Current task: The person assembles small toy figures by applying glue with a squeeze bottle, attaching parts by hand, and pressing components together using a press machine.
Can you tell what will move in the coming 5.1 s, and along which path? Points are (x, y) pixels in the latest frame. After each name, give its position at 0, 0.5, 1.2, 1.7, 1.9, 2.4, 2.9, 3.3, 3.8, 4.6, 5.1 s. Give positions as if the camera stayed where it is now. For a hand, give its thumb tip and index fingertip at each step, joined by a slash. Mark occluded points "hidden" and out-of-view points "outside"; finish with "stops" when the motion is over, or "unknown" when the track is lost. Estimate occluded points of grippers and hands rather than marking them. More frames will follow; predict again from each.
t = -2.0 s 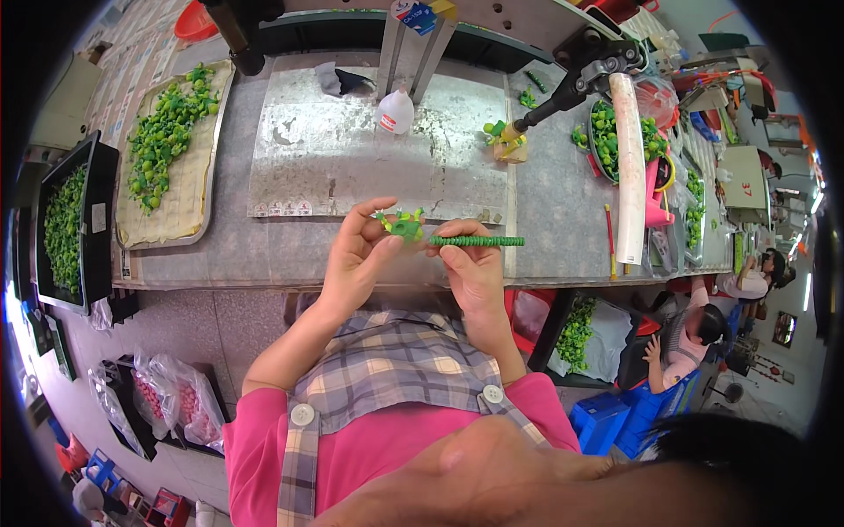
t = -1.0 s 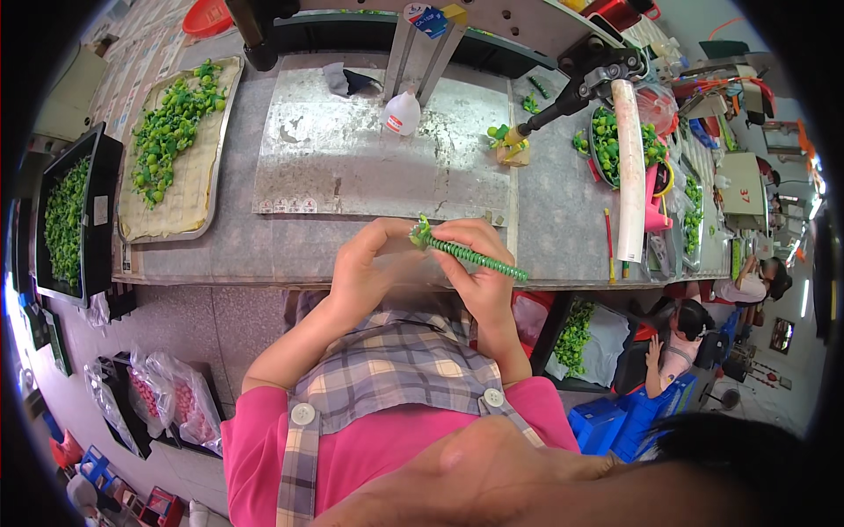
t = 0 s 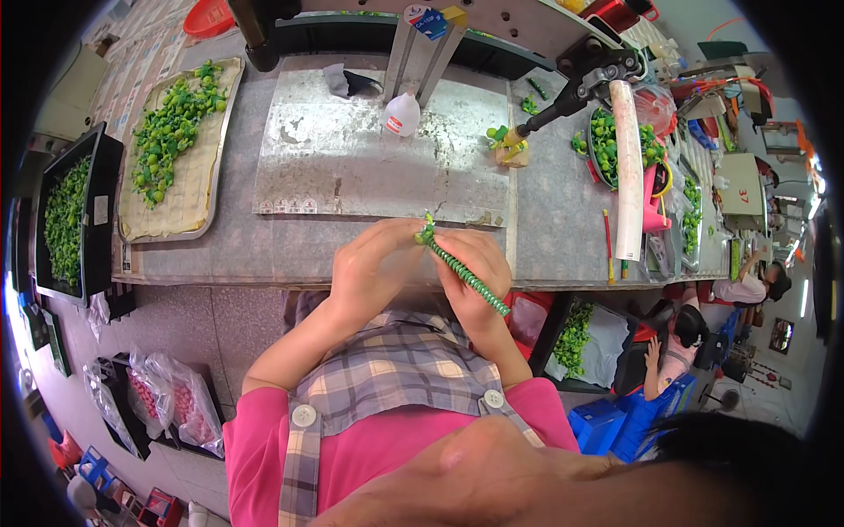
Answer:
green ribbed pen-like tool: (468, 275) (458, 280) (464, 243) (467, 232) (474, 234) (479, 251) (477, 269) (477, 270) (465, 282) (472, 216) (468, 256)
left hand: (415, 249)/(421, 228) (416, 250)/(418, 228) (409, 254)/(410, 232) (415, 256)/(415, 235) (415, 250)/(414, 232) (419, 259)/(422, 227) (408, 262)/(425, 233) (404, 264)/(425, 232) (414, 261)/(427, 230) (425, 242)/(436, 248) (420, 245)/(418, 227)

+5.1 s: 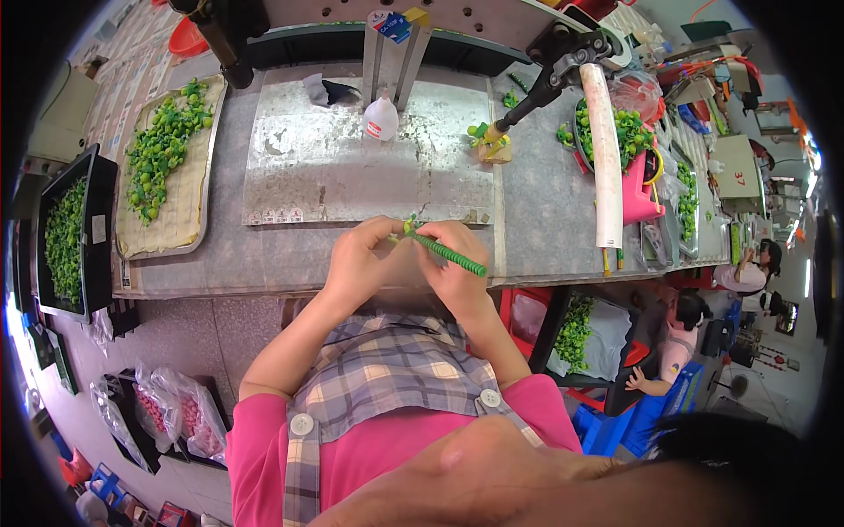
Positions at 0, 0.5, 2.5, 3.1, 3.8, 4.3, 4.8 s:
green ribbed pen-like tool: (450, 254) (569, 203) (563, 201) stops
green and yellow toy figure: (406, 231) (414, 235) (480, 186) (485, 140) stops
green and yellow toy figure: (480, 134) (480, 134) (480, 134) (457, 163) (452, 190) (444, 192) (444, 192)
left hand: (405, 247)/(403, 229) (405, 238)/(418, 239) (470, 183)/(470, 167) (459, 188)/(466, 140) (460, 214)/(456, 157) (479, 149)/(479, 124) (476, 135)/(481, 121)
right hand: (420, 241)/(425, 231) (575, 191)/(578, 187) (501, 188)/(495, 174) (502, 142)/(498, 134) (497, 146)/(499, 140) stops

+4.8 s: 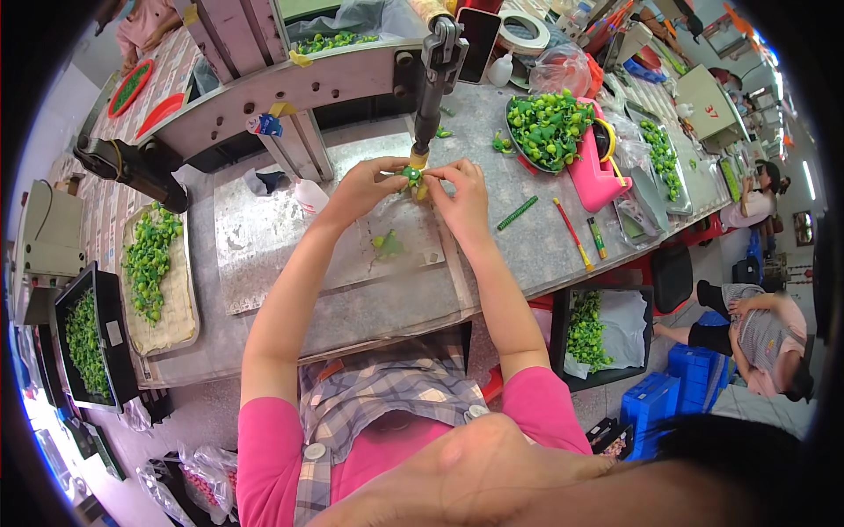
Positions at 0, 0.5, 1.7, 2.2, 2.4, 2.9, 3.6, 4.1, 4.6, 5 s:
green and yellow toy figure: (388, 245) (388, 245) (388, 245) (388, 245) (388, 245) (388, 245) (388, 245) (388, 245) (389, 248) (385, 268)
press lever with white tube handle: (427, 8) (427, 8) (536, 79) (485, 167) (470, 175) stops
left hand: (405, 179)/(409, 162) (406, 176)/(408, 169) (407, 177)/(412, 167) (403, 176)/(409, 168) (396, 176)/(400, 166) (386, 178)/(385, 167) (358, 208)/(358, 191) (371, 239)/(371, 218) (397, 258)/(392, 233) (393, 282)/(388, 253)
right hand: (430, 180)/(432, 175) (430, 182)/(431, 177) (547, 57)/(541, 29) (545, 314)/(469, 219) (570, 222)/(489, 166) (430, 164)/(419, 167) (433, 164)/(416, 170) (484, 158)/(459, 150) (484, 234)/(463, 228) (417, 269)/(414, 261)

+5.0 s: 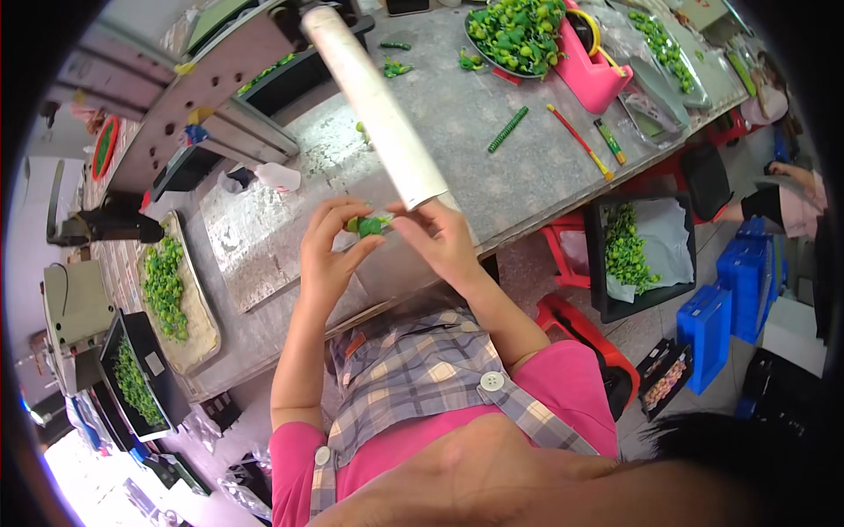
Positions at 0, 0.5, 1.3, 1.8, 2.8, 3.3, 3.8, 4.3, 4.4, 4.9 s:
green and yellow toy figure: (367, 227) (384, 228) (362, 244) (369, 235) hidden hidden hidden hidden hidden hidden
green and yellow toy figure: hidden hidden hidden hidden hidden hidden (158, 261) (267, 257) (277, 252) (308, 256)
white glue squeeze bottle: (278, 178) (278, 178) (278, 178) (278, 178) (278, 178) (278, 178) (278, 178) (287, 171) (283, 180) (343, 244)
left hand: (380, 239)/(365, 211) (384, 245)/(373, 215) (353, 262)/(342, 235) (358, 257)/(349, 231) (195, 305)/(194, 295) (168, 225)/(162, 223) (167, 260)/(157, 262) (261, 269)/(245, 244) (278, 266)/(261, 240) (324, 266)/(279, 250)
right hand: (402, 219)/(399, 210) (414, 224)/(407, 215) (384, 245)/(374, 236) (385, 239)/(383, 227) (465, 38)/(460, 37) (526, 145)/(520, 135) (414, 200)/(407, 189) (294, 185)/(297, 158) (290, 194)/(294, 170) (354, 253)/(376, 217)

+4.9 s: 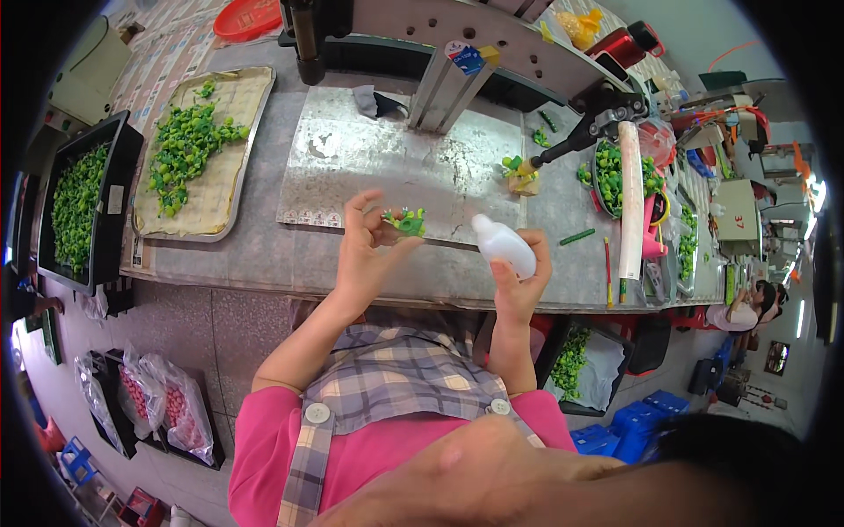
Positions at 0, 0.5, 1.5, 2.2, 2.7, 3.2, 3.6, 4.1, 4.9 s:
green ribbed pen-like tool: (576, 237) (576, 237) (576, 237) (576, 237) (576, 237) (576, 237) (546, 241) (490, 249) (490, 261)
green and yellow toy figure: (406, 223) (415, 230) (411, 232) (352, 217) (358, 216) (349, 208) (395, 215) (430, 231) (428, 234)
white glue squeeze bottle: (505, 248) (501, 271) (485, 268) (381, 135) (389, 131) (400, 140) stops
left hand: (414, 240)/(383, 197) (419, 249)/(413, 214) (416, 248)/(411, 220) (354, 229)/(345, 206) (359, 225)/(350, 202) (350, 215)/(342, 195) (391, 224)/(383, 198) (433, 255)/(418, 217) (430, 262)/(414, 222)
right hand: (492, 257)/(510, 241) (483, 280)/(511, 259) (467, 274)/(496, 257) (372, 150)/(382, 123) (378, 144)/(391, 116) (540, 236)/(542, 227) (571, 238)/(573, 225) (485, 254)/(481, 240) (463, 266)/(464, 250)

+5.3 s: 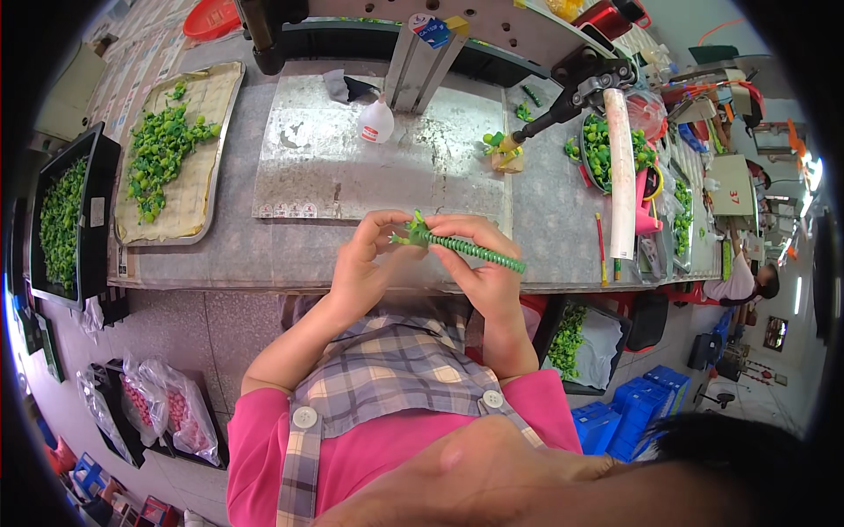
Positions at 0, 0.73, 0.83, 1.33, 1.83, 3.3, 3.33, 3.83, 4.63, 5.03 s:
green ribbed pen-like tool: (476, 252) (468, 252) (468, 252) (472, 254) (476, 255) (476, 255) (485, 249) (555, 235) (567, 232) (567, 232)
green and yellow toy figure: (415, 232) (416, 235) (416, 235) (420, 237) (422, 239) (431, 250) (434, 252) (425, 239) (411, 209) (431, 187)
left hand: (414, 250)/(405, 218) (415, 253)/(409, 220) (416, 254)/(410, 220) (420, 253)/(414, 221) (424, 252)/(416, 221) (419, 260)/(424, 237) (418, 260)/(423, 236) (428, 259)/(428, 220) (420, 223)/(410, 174) (436, 197)/(422, 157)
right hand: (439, 247)/(441, 232) (436, 249)/(436, 235) (436, 249)/(436, 236) (438, 251)/(440, 237) (439, 252)/(442, 238) (444, 245)/(452, 234) (455, 238)/(462, 226) (572, 222)/(577, 207) (643, 47)/(628, 39) (478, 146)/(499, 134)

